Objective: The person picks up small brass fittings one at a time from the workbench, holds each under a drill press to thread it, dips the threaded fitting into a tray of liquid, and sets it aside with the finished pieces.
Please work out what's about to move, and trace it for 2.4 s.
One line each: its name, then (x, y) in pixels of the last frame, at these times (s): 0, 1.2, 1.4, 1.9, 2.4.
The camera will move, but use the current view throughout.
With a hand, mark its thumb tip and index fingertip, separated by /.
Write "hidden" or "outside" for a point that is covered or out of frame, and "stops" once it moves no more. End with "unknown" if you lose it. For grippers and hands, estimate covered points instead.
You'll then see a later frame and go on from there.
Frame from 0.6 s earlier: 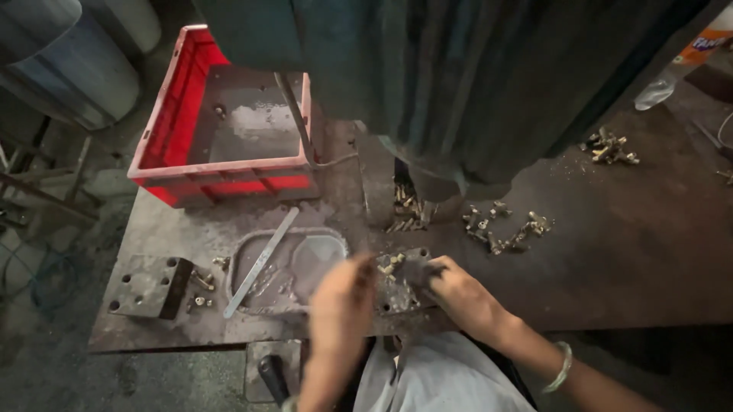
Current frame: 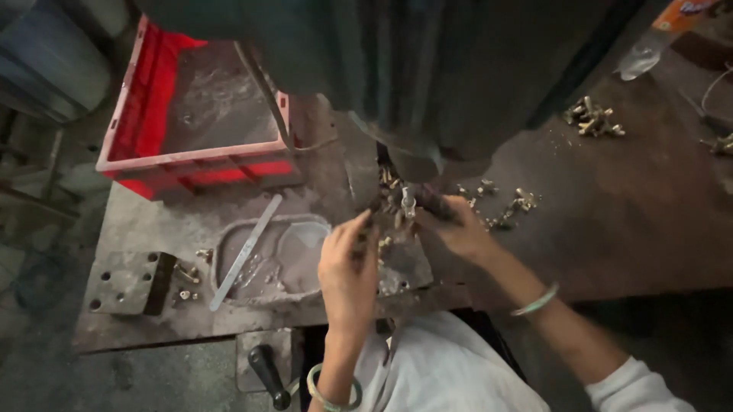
left hand: (377, 238)/(366, 214) (388, 291)/(391, 244) (389, 289)/(390, 251) (393, 290)/(391, 250) (386, 286)/(389, 248)

